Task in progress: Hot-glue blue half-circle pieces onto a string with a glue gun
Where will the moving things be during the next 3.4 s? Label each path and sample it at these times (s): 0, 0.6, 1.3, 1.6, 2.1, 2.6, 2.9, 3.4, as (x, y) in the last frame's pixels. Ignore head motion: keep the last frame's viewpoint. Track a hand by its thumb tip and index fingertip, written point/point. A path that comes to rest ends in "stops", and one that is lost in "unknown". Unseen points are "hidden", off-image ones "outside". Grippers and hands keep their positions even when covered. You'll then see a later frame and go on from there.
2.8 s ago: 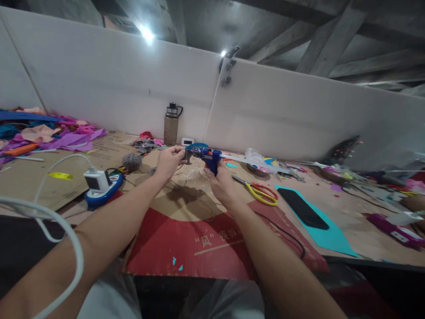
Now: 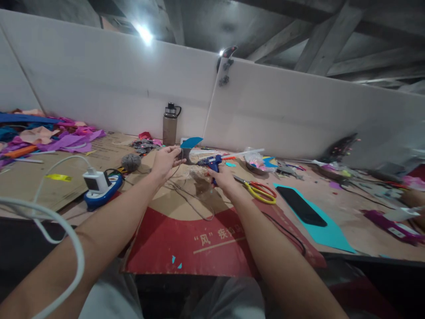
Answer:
blue hot glue gun: (217, 164) (221, 174) hidden hidden hidden hidden hidden hidden
blue half-circle piece with gray string: (190, 144) (196, 150) (200, 150) (201, 150) (200, 149) (198, 151) (199, 151) (195, 150)
left hand: (182, 148)/(180, 149) (187, 152)/(188, 151) (191, 152)/(189, 153) (191, 153)/(189, 153) (190, 153)/(190, 152) (195, 155)/(194, 158) (203, 163)/(196, 158) (198, 161)/(199, 158)

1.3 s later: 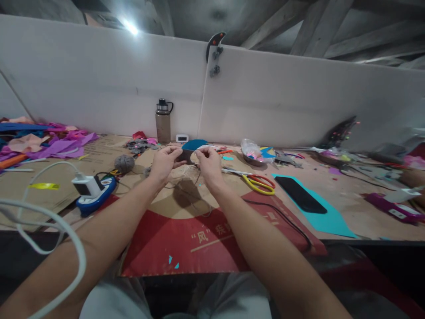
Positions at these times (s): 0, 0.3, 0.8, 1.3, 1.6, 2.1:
left hand: (183, 149)/(182, 150) (184, 150)/(181, 151) (183, 151)/(183, 150) (187, 153)/(187, 155) (196, 160)/(189, 155) (191, 158)/(192, 155)

